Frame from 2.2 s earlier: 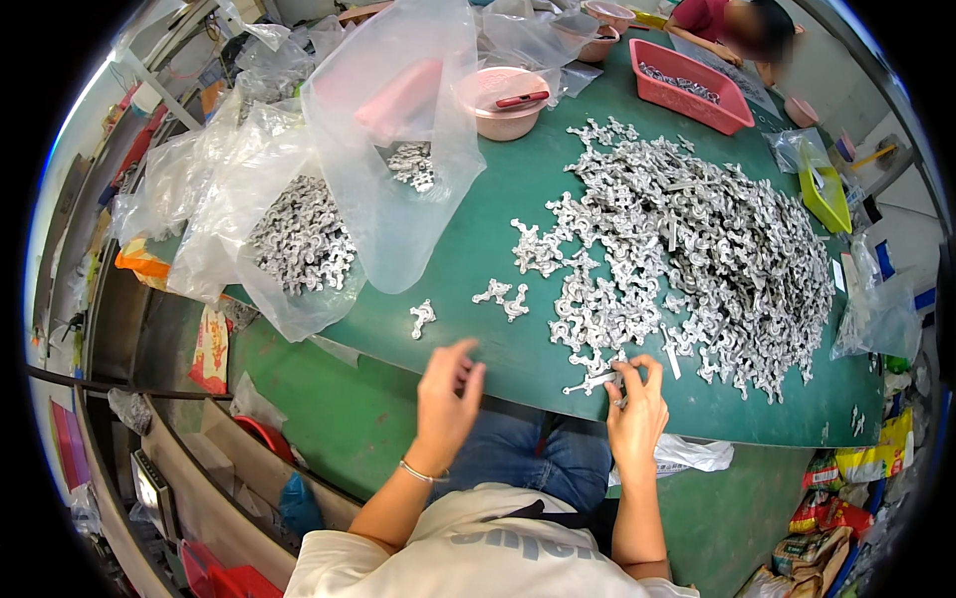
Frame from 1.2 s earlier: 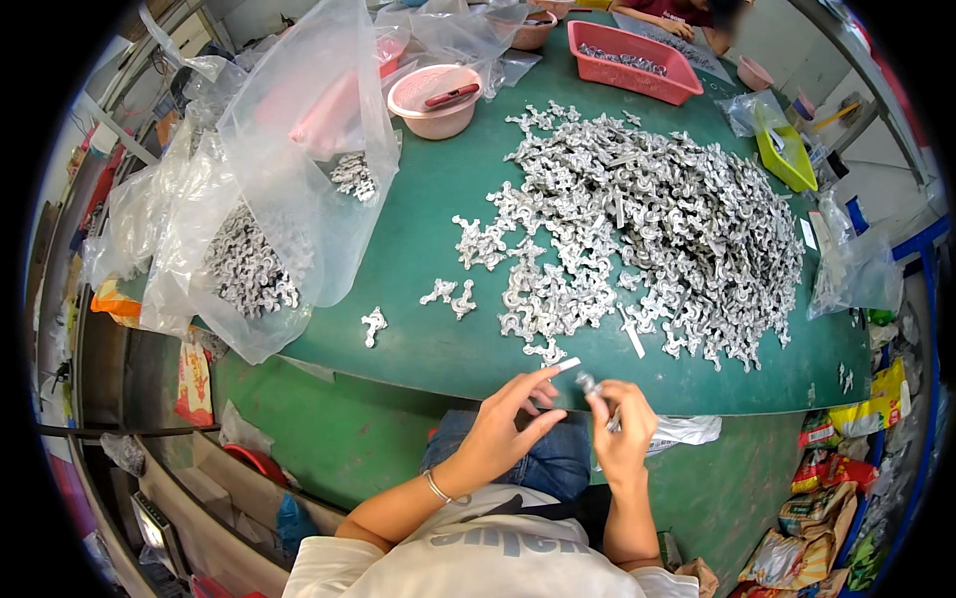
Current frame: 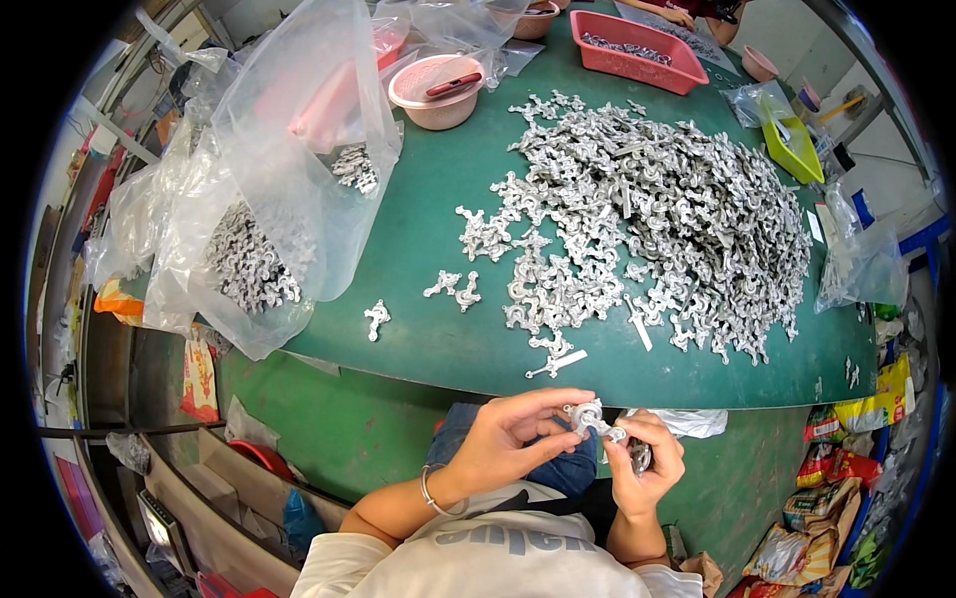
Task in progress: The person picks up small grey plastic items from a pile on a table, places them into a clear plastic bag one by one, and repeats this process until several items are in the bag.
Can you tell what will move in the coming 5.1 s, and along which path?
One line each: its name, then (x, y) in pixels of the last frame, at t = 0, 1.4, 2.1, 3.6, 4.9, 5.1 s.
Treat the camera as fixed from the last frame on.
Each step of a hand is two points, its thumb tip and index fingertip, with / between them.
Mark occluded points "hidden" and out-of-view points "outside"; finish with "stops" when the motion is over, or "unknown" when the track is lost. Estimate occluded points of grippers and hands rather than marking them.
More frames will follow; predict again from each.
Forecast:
small grey cross-shaped piece: (592, 420) (390, 320) stops
small grey cross-shaped piece: (551, 345) (569, 359) (579, 406) (566, 398) (581, 416) (582, 416)
handful of small grey pieces: (639, 454) (613, 383) (626, 424) (623, 408) hidden hidden
left hand: (571, 441)/(586, 395) (516, 383)/(524, 346) (547, 423)/(555, 399) (536, 411)/(542, 387) (541, 424)/(551, 419) (542, 422)/(551, 420)
right hand: (603, 437)/(620, 420) (582, 373)/(584, 369) (591, 415)/(591, 390) (596, 391)/(589, 402) (613, 400)/(600, 427) (616, 398)/(600, 426)

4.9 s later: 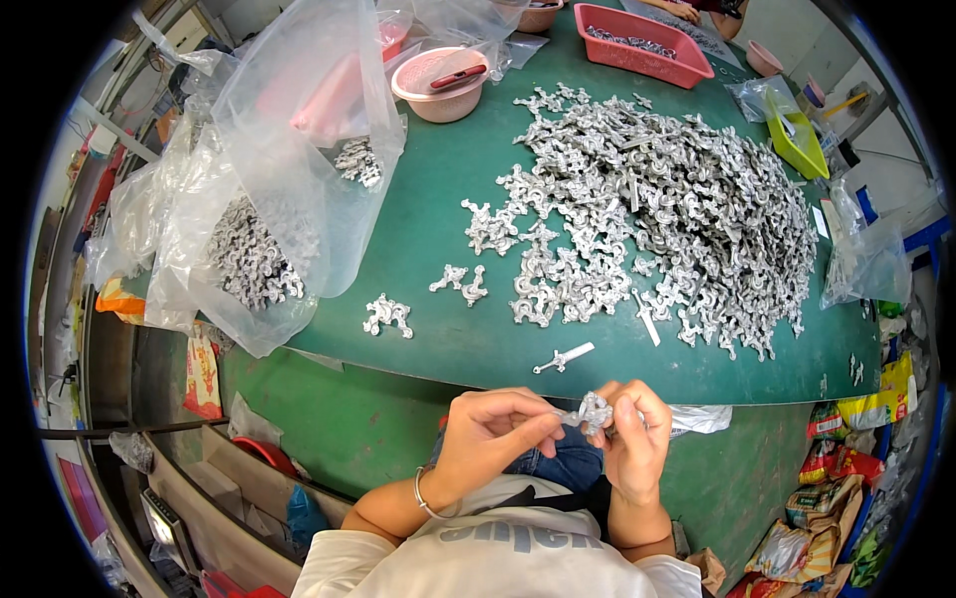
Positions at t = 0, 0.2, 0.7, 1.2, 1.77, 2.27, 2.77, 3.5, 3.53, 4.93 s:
small grey cross-shaped piece: (592, 413) (593, 412) (594, 415) (585, 433) (590, 448) (587, 441) (592, 438) (593, 443) (593, 443) (600, 455)
handful of small grey pieces: hidden hidden (643, 421) (634, 460) (625, 486) (609, 475) (626, 468) (630, 472) (630, 472) (621, 484)
left hand: (551, 420)/(560, 416) (551, 419)/(561, 417) (553, 420)/(563, 421) (570, 439)/(580, 411) (574, 450)/(584, 430) (575, 435)/(603, 426) (572, 440)/(598, 421) (570, 445)/(586, 427) (570, 445)/(586, 427) (575, 455)/(593, 444)
right hand: (623, 397)/(610, 424) (627, 395)/(610, 422) (625, 404)/(611, 415) (588, 434)/(605, 422) (568, 464)/(593, 447) (556, 460)/(587, 448) (578, 450)/(587, 446) (586, 455)/(587, 453) (586, 454)/(587, 453) (587, 467)/(608, 460)

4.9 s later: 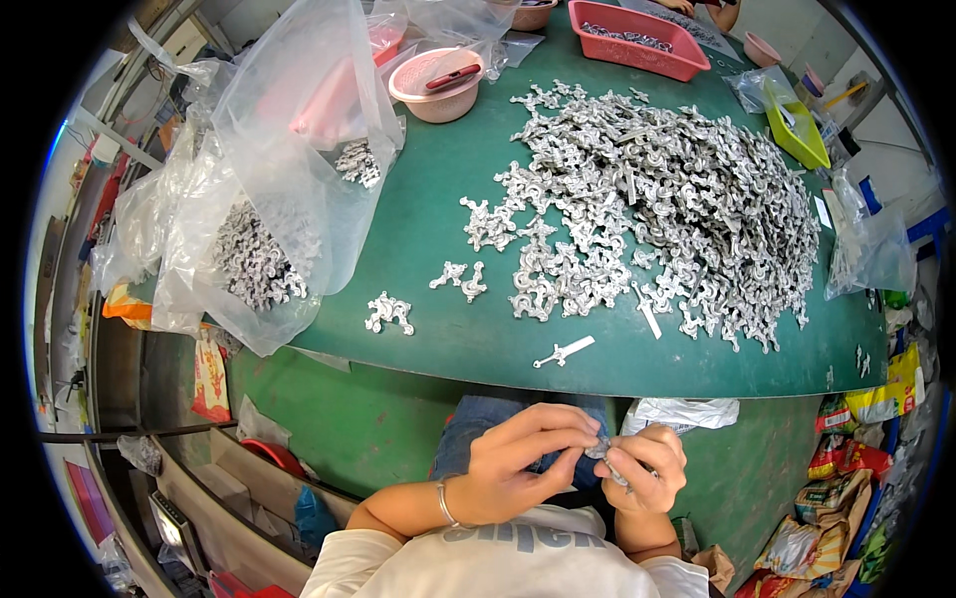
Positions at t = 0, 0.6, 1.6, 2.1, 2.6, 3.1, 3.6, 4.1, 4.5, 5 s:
small grey cross-shaped piece: (597, 447) (598, 438) (600, 418) (571, 398) (601, 428) (607, 436) (605, 437) (608, 432) stops
handful of small grey pieces: (620, 477) (640, 456) (647, 420) (647, 415) (652, 429) (650, 426) (642, 426) (653, 439) (651, 472) (631, 486)
left hand: (572, 447)/(590, 436) (574, 433)/(583, 422) (574, 411)/(585, 406) (546, 389)/(556, 390) (579, 426)/(587, 415) (586, 428)/(597, 422) (587, 430)/(596, 421) (581, 434)/(593, 420) (588, 444)/(595, 419) (577, 442)/(585, 421)
right hand: (586, 460)/(606, 452) (601, 437)/(612, 424) (645, 414)/(623, 392) (692, 377)/(636, 362) (625, 414)/(613, 416) (639, 412)/(612, 422) (633, 413)/(606, 426) (625, 426)/(620, 414) (616, 446)/(628, 436) (590, 454)/(601, 452)

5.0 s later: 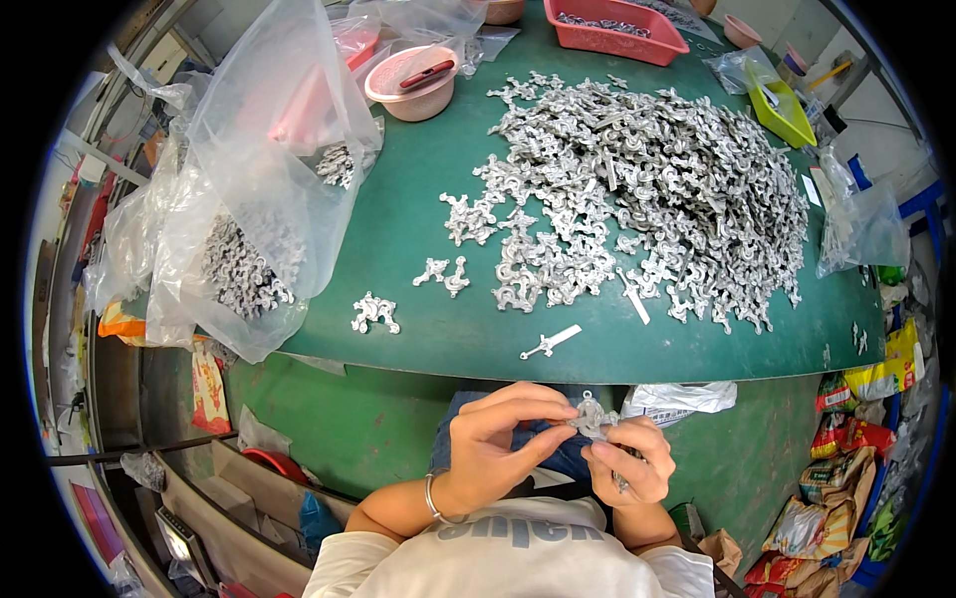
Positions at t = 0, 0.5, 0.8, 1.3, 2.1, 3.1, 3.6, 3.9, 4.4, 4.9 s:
small grey cross-shaped piece: (592, 417) (595, 410) (594, 408) (592, 411) (604, 417) (658, 446) (705, 473) (712, 478) (710, 479) (661, 489)
handful of small grey pieces: (624, 475) (634, 442) (636, 440) (634, 440) (642, 439) (699, 464) (729, 510) (733, 515) (727, 518) (680, 540)
left hand: (566, 432)/(572, 411) (568, 428)/(574, 408) (563, 419)/(571, 407) (557, 403)/(569, 407) (566, 411)/(589, 404) (642, 436)/(659, 424) (692, 460)/(704, 452) (700, 466)/(712, 457) (698, 465)/(714, 461) (645, 469)/(663, 473)
right hand: (581, 444)/(591, 442) (590, 430)/(605, 417) (594, 427)/(605, 418) (595, 424)/(604, 418) (608, 425)/(617, 419) (659, 456)/(671, 454) (695, 483)/(721, 484) (700, 486)/(726, 490) (693, 482)/(722, 491) (642, 497)/(671, 513)

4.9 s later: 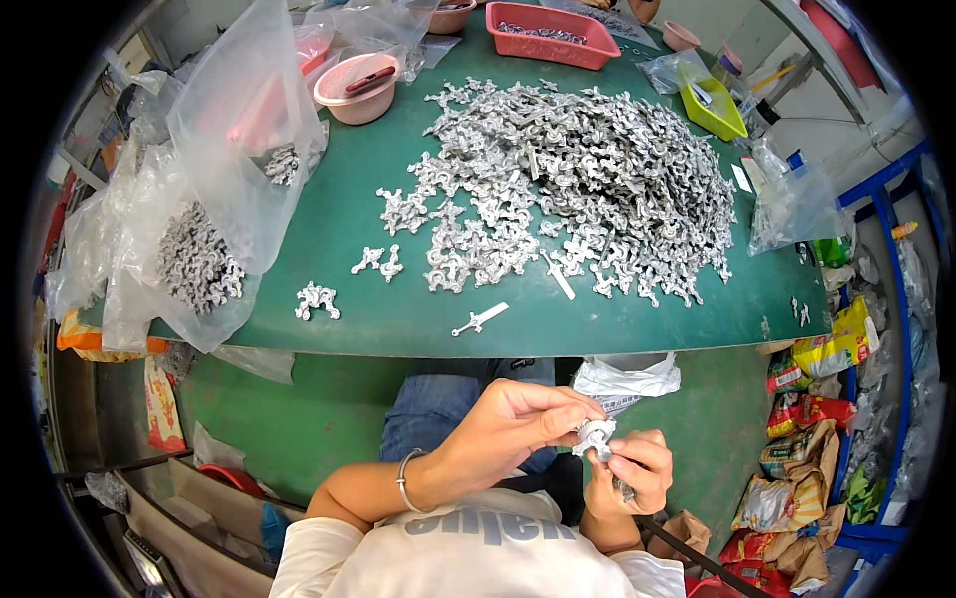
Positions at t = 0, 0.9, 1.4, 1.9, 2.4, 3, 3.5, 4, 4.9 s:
small grey cross-shaped piece: (595, 437) (515, 374) (765, 328) (805, 315) (792, 314) (791, 312) (705, 266) hidden hidden
handful of small grey pieces: (626, 489) (558, 426) (767, 352) hidden hidden hidden hidden (612, 281) (607, 333)
small grey cross-shaped piece: (804, 314) (804, 314) (804, 314) (804, 314) (793, 309) (793, 307) (711, 259) (594, 256) (567, 293)
left hand: (573, 413)/(594, 420) (494, 358)/(512, 352) (470, 403)/(480, 393) (429, 377)/(422, 350) (411, 382)/(406, 363) (430, 380)/(425, 363) (442, 381)/(436, 360) (457, 395)/(458, 364) (525, 347)/(533, 307)
right hand: (580, 450)/(610, 460) (521, 392)/(534, 383) (764, 337)/(768, 339) (800, 318)/(812, 319) (789, 313)/(797, 312) (787, 314)/(794, 310) (704, 275)/(700, 260) (588, 271)/(592, 252) (576, 322)/(579, 311)

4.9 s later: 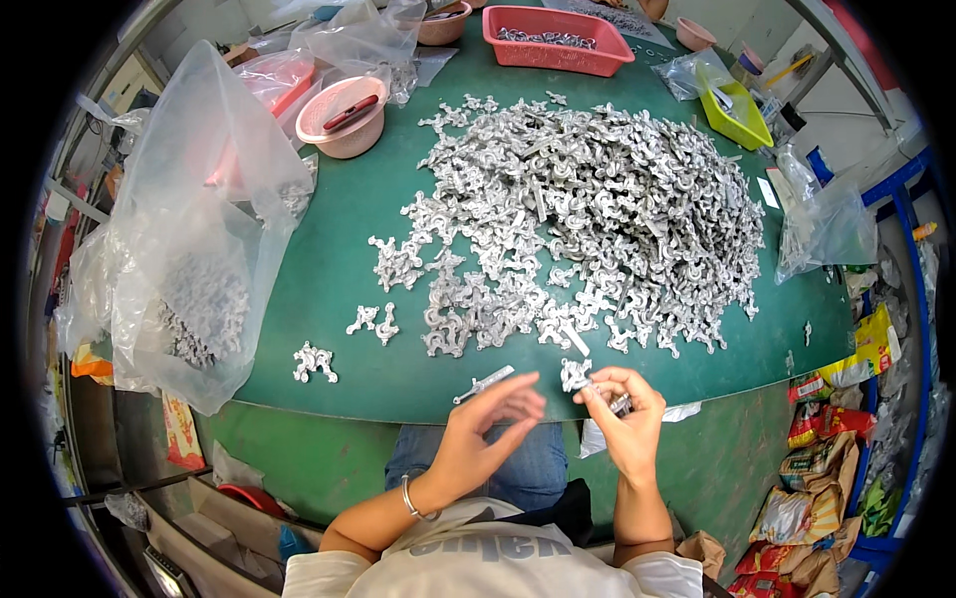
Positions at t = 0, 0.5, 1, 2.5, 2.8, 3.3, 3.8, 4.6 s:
handful of small grey pieces: (620, 404) (625, 446) (628, 445) (633, 453) (640, 466) (640, 469) (637, 465) (641, 453)
small grey cross-shaped piece: (575, 374) (564, 424) (570, 437) (575, 443) (579, 444) (578, 449) (579, 444) (586, 440)
left hand: (530, 424)/(539, 382) (552, 430)/(556, 409) (549, 415)/(553, 423) (556, 420)/(564, 429) (558, 438)/(570, 425) (554, 450)/(567, 426) (555, 446)/(568, 427) (558, 425)/(562, 440)
right hand: (587, 390)/(591, 379) (590, 426)/(589, 426) (603, 426)/(594, 446) (620, 449)/(601, 443) (599, 452)/(613, 434) (599, 452)/(617, 433) (600, 450)/(618, 432) (619, 448)/(612, 440)

